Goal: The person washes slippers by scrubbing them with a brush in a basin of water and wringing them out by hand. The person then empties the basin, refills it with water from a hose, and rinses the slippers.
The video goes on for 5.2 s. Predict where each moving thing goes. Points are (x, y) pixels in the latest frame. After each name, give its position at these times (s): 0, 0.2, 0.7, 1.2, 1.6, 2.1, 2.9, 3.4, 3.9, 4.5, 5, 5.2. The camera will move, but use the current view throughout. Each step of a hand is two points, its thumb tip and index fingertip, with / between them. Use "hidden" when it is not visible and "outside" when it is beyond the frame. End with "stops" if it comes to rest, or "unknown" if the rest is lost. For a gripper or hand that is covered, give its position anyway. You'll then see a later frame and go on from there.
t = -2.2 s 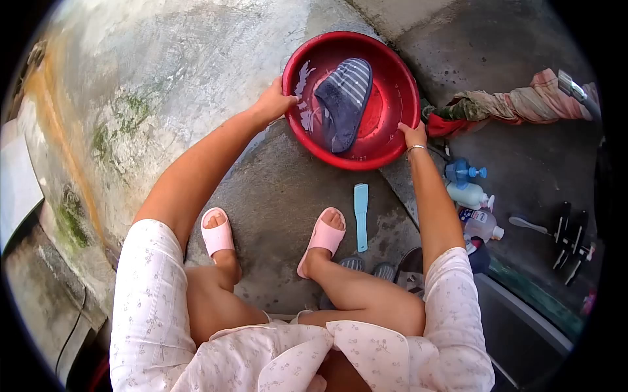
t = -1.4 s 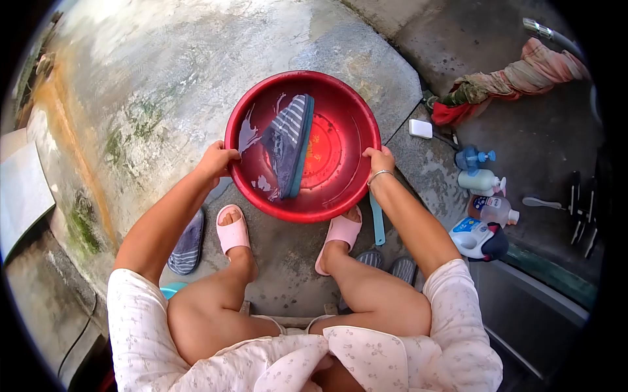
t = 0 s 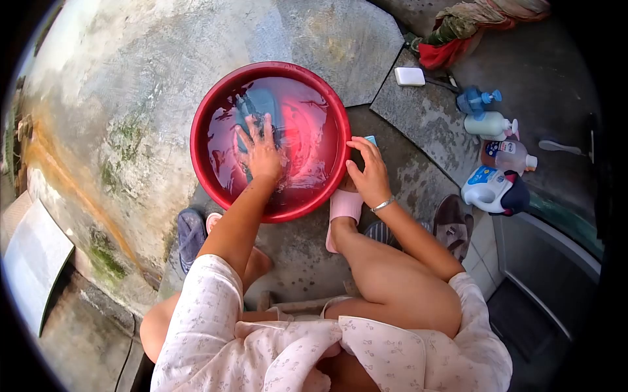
navy striped slipper: (257, 125) (257, 123) (266, 149) (263, 147) (265, 149) (275, 141) (278, 151) (271, 134) (265, 136) (266, 143) (263, 155) (263, 155)
light blue scrub brush: (371, 143) (371, 143) (371, 143) (371, 143) (371, 143) (371, 143) (371, 143) (371, 143) (379, 169) (353, 159) (243, 133) (181, 159)
left hand: (282, 147)/(269, 115) (280, 145)/(269, 112) (262, 148)/(256, 134) (252, 145)/(253, 147) (285, 165)/(230, 142) (247, 162)/(244, 153) (258, 146)/(248, 147) (253, 133)/(268, 131) (260, 132)/(269, 129) (289, 162)/(283, 173) (236, 107)/(259, 111) (192, 138)/(198, 126)
right hand: (352, 162)/(352, 144) (352, 159)/(350, 142) (335, 156)/(331, 141) (290, 164)/(272, 134) (290, 154)/(295, 133) (307, 154)/(305, 133) (289, 148)/(296, 141) (295, 167)/(290, 149) (381, 160)/(386, 150) (352, 136)/(376, 115) (265, 84)/(278, 36) (187, 106)/(194, 77)

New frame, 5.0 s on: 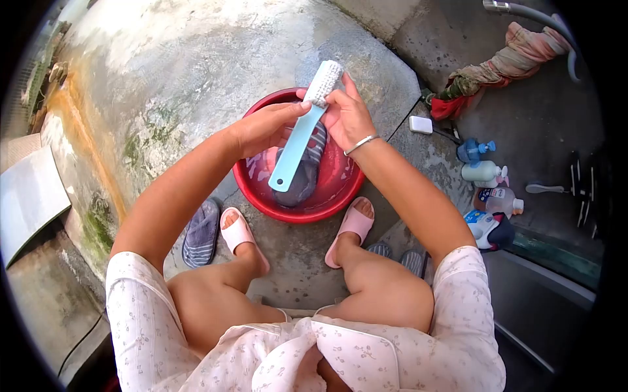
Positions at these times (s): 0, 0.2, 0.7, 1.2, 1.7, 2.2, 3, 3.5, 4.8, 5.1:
navy striped slipper: (302, 167) (302, 167) (302, 167) (302, 167) (302, 167) (302, 167) (311, 153) (295, 150) (289, 156) (296, 152)
light blue scrub brush: (305, 125) (245, 134) (213, 153) (216, 143) (207, 122) (209, 143) (337, 145) (315, 167) (316, 129) (289, 160)
left hand: (309, 105)/(316, 116) (256, 121)/(260, 115) (210, 138)/(218, 137) (217, 131)/(218, 122) (216, 133)/(198, 113) (207, 133)/(207, 125) (307, 155)/(307, 157) (286, 138)/(301, 144) (287, 160)/(287, 154) (288, 163)/(289, 157)
right hand: (328, 98)/(338, 69) (259, 97)/(265, 79) (280, 117)/(275, 116) (222, 121)/(223, 117) (208, 113)/(213, 111) (231, 99)/(241, 94) (327, 147)/(335, 122) (301, 157)/(310, 134) (308, 129)/(308, 113) (283, 161)/(277, 144)

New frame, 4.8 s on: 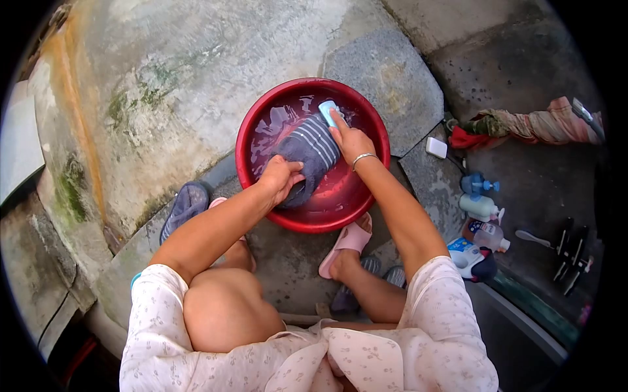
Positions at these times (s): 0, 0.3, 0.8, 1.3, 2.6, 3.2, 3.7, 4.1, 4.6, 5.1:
light blue scrub brush: (339, 132) (307, 164) (349, 147) (329, 153) (362, 166) (355, 152) (348, 148) (320, 199) (343, 175) (352, 147)
left hand: (302, 163)/(303, 154) (300, 165)/(303, 157) (293, 151)/(298, 146) (305, 167)/(307, 176) (302, 177)/(299, 168) (299, 147)/(301, 149) (294, 148)/(300, 150) (289, 149)/(291, 154) (300, 161)/(298, 159) (288, 143)/(302, 156)
right hand: (331, 130)/(333, 112) (301, 165)/(295, 143) (338, 136)/(343, 117) (320, 154)/(316, 132) (345, 151)/(356, 128) (345, 148)/(348, 127) (338, 147)/(340, 125) (303, 188)/(310, 161) (328, 157)/(339, 137) (336, 125)/(347, 110)

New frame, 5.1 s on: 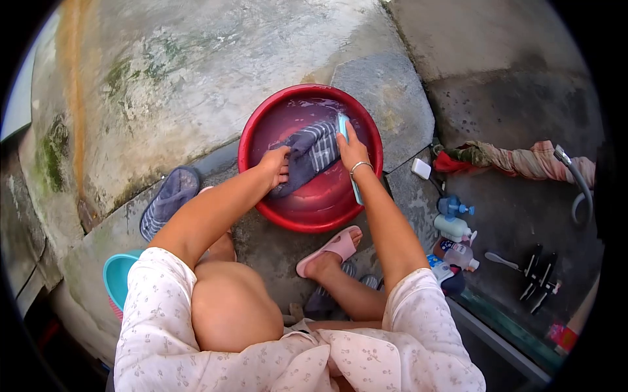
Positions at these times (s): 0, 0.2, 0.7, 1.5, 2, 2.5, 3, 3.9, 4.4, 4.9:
navy striped slipper: (303, 155) (298, 157) (309, 149) (300, 156) (296, 168) (296, 170) (297, 167) (332, 152) (287, 144) (284, 163)
light blue scrub brush: (349, 157) (337, 163) (314, 181) (339, 188) (320, 131) (324, 159) (337, 205) (366, 199) (330, 164) (326, 167)
left hand: (290, 143)/(300, 158) (297, 163)/(298, 169) (303, 171)/(301, 176) (297, 134)/(296, 120) (299, 142)/(303, 138) (298, 140)/(298, 135) (299, 142)/(296, 130) (325, 158)/(331, 138) (279, 164)/(283, 123) (264, 171)/(277, 153)
right hand: (339, 134)/(350, 121) (321, 141)/(329, 127) (294, 166)/(298, 144) (321, 174)/(335, 155) (308, 123)/(314, 105) (310, 149)/(316, 127) (329, 211)/(324, 187) (359, 175)/(364, 160) (318, 144)/(325, 113) (318, 158)/(322, 142)

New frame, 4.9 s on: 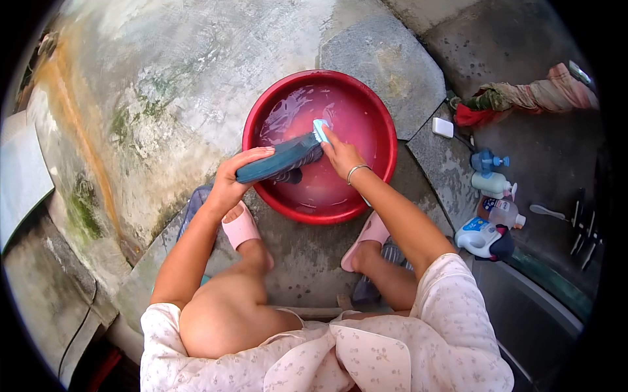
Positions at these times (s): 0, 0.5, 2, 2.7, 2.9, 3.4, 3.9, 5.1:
navy striped slipper: (281, 161) (295, 140) (310, 150) (321, 137) (328, 137) (323, 142) (317, 143) (309, 142)
light blue scrub brush: (336, 152) (363, 157) (349, 174) (325, 192) (335, 192) (346, 190) (335, 171) (323, 181)
left hand: (263, 174)/(270, 153) (275, 129)/(270, 115) (290, 149)/(282, 138) (298, 140)/(294, 135) (300, 141)/(314, 150) (311, 144)/(314, 143) (306, 144)/(321, 153) (307, 145)/(310, 141)
right hand: (324, 145)/(325, 127) (343, 139)/(358, 122) (333, 160)/(353, 138) (319, 161)/(337, 144) (328, 162)/(340, 143) (329, 166)/(339, 154) (324, 161)/(324, 146) (322, 190)/(323, 173)

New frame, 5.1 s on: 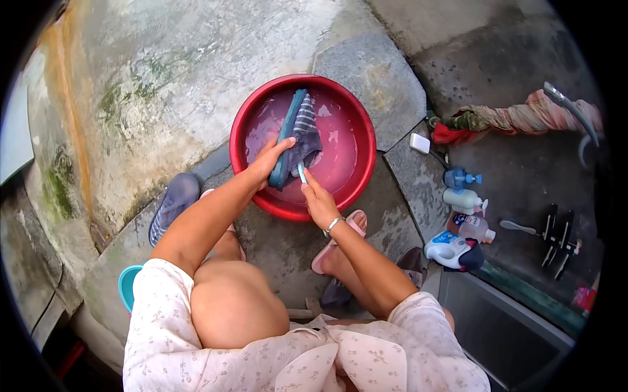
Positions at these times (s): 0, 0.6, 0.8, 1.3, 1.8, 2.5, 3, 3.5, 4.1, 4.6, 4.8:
navy striped slipper: (295, 139) (293, 137) (296, 127) (310, 127) (314, 126) (307, 128) (307, 135) (302, 131) (322, 123) (362, 108) (385, 116)
light blue scrub brush: (304, 178) (325, 185) (353, 173) (341, 169) (363, 163) (392, 188) (378, 198) (382, 197) (388, 213) stops
left hand: (294, 141)/(296, 139) (291, 140)/(286, 138) (300, 156)/(276, 124) (287, 158)/(304, 127) (308, 156)/(299, 112) (299, 155)/(292, 98) (306, 159)/(294, 112) (301, 160)/(284, 121) (325, 146)/(306, 98) (354, 147)/(331, 59) (372, 163)/(347, 50)
right hand: (303, 187)/(304, 171) (328, 192)/(322, 171) (356, 189)/(361, 169) (337, 177)/(345, 155) (373, 186)/(374, 158) (389, 206)/(392, 197) (376, 209)/(383, 199) (384, 209)/(391, 198) (381, 192)/(388, 179) (416, 207)/(419, 189) (438, 220)/(442, 193)

